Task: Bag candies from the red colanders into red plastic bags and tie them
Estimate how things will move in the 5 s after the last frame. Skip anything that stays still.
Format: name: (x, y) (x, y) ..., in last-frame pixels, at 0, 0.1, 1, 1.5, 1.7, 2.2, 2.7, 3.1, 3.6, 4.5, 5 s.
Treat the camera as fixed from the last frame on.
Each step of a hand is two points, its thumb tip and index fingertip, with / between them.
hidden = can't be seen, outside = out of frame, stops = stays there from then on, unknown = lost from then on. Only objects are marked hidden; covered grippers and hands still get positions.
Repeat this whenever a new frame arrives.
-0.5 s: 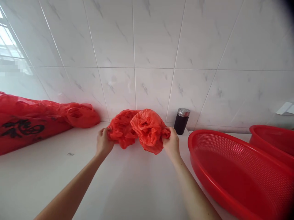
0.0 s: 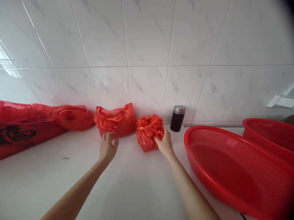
small round bundle of red bags: (149, 132) (149, 132) (154, 128) stops
red plastic colander: (239, 170) (239, 170) (239, 170) (239, 170) (239, 170) (284, 163) outside stops
red plastic colander: (270, 137) (270, 137) (270, 137) outside outside (288, 111) (223, 158) (235, 170) (242, 176) stops
thin red plastic bag: hidden hidden hidden hidden hidden hidden hidden hidden hidden (168, 168) (149, 177)
left hand: (117, 139)/(117, 134) (124, 142)/(124, 137) unknown
right hand: (156, 136)/(161, 128) (155, 137)/(160, 127) (172, 137)/(175, 116) outside outside outside/(287, 134) (287, 212)/(258, 204) outside/(222, 192) (157, 132)/(154, 127) (173, 124)/(162, 132) (205, 141)/(199, 146)

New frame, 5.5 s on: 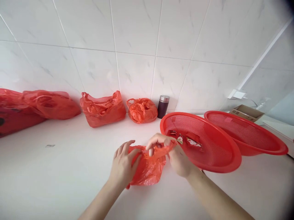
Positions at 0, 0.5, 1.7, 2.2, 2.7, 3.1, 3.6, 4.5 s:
thin red plastic bag: (148, 165) (149, 175) (139, 169) (140, 177) (146, 171) (138, 177) (141, 173) (142, 166)
small dark red wrapped candy: (172, 133) (172, 133) (172, 133) (172, 133) (175, 128) (140, 144) (134, 153) (142, 157)
left hand: (137, 156)/(140, 154) (118, 148)/(122, 146) (106, 161)/(119, 153) (124, 164)/(132, 153) (126, 157)/(128, 147) (127, 152)/(130, 150) (130, 152)/(132, 158) (129, 155)/(128, 144)
right hand: (164, 140)/(150, 153) (181, 172)/(164, 162) (163, 185)/(157, 179) (152, 163)/(144, 153) (175, 129)/(174, 129) (145, 141)/(140, 140) (138, 151)/(136, 153) (179, 126)/(176, 122)

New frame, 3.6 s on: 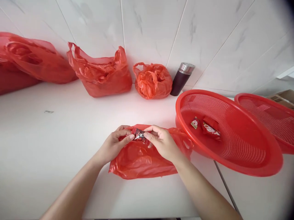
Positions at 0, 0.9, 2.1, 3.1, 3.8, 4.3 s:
thin red plastic bag: (147, 159) (148, 150) (147, 153) (147, 146) (147, 147) (141, 153)
small dark red wrapped candy: (139, 134) (148, 138) stops
pink candy with gold ends: (195, 123) (195, 123) (138, 135) (141, 130) stops
red and white snack packet: (211, 129) (211, 129) (211, 129) (211, 129) (209, 114) (132, 134)
left hand: (135, 134)/(137, 139) (133, 136)/(133, 122) (137, 143)/(142, 137) (131, 137)/(131, 121) (129, 131)/(128, 121) (130, 138)/(134, 135)
right hand: (145, 134)/(142, 135) (211, 109)/(204, 103) (142, 133)/(145, 139) (211, 113)/(208, 107) (216, 113)/(206, 110) (140, 143)/(142, 122)

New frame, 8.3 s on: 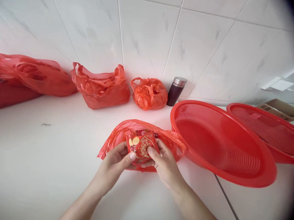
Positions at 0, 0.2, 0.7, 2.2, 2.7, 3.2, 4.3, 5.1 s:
thin red plastic bag: (140, 144) (140, 144) (140, 144) (136, 145) (132, 138) (134, 149) (134, 140) (133, 130)
red packet with gold pattern: (142, 147) (142, 153) (145, 162) hidden hidden hidden hidden hidden
left hand: (137, 150)/(139, 148) (142, 159)/(143, 158) (138, 153)/(137, 157) (66, 95)/(81, 104) (75, 79)/(89, 85) (124, 70)/(123, 81) (117, 117)/(128, 120) (94, 138)/(103, 134)
right hand: (148, 148)/(146, 144) (149, 147)/(146, 144) (147, 157)/(145, 147) (203, 109)/(205, 107) (209, 73)/(208, 61) (175, 55)/(174, 44) (143, 105)/(133, 98) (167, 103)/(170, 109)

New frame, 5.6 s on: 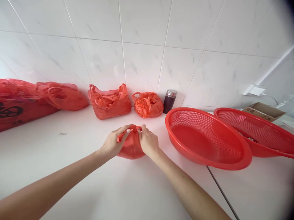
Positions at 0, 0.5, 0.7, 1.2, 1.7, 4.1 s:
thin red plastic bag: (132, 144) (133, 142) (134, 138) (135, 137) (136, 138) (29, 142)
left hand: (130, 130)/(135, 128) (120, 139)/(129, 131) (122, 134)/(130, 127) (125, 131)/(132, 128) (128, 132)/(133, 130) (105, 128)/(102, 124)
right hand: (139, 129)/(140, 131) (147, 128)/(146, 129) (144, 124)/(146, 127) (144, 128)/(146, 128) (143, 129)/(146, 129) (142, 116)/(141, 113)

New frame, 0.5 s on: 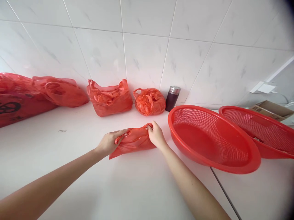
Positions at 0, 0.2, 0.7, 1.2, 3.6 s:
thin red plastic bag: (134, 141) (135, 136) (136, 135) (137, 136) (23, 140)
left hand: (120, 137)/(130, 129) (122, 132)/(131, 125) (126, 129)/(134, 125) (129, 129)/(134, 127) (105, 126)/(102, 122)
right hand: (149, 126)/(148, 128) (146, 122)/(147, 125) (146, 126)/(147, 126) (145, 127)/(148, 127) (144, 113)/(142, 111)

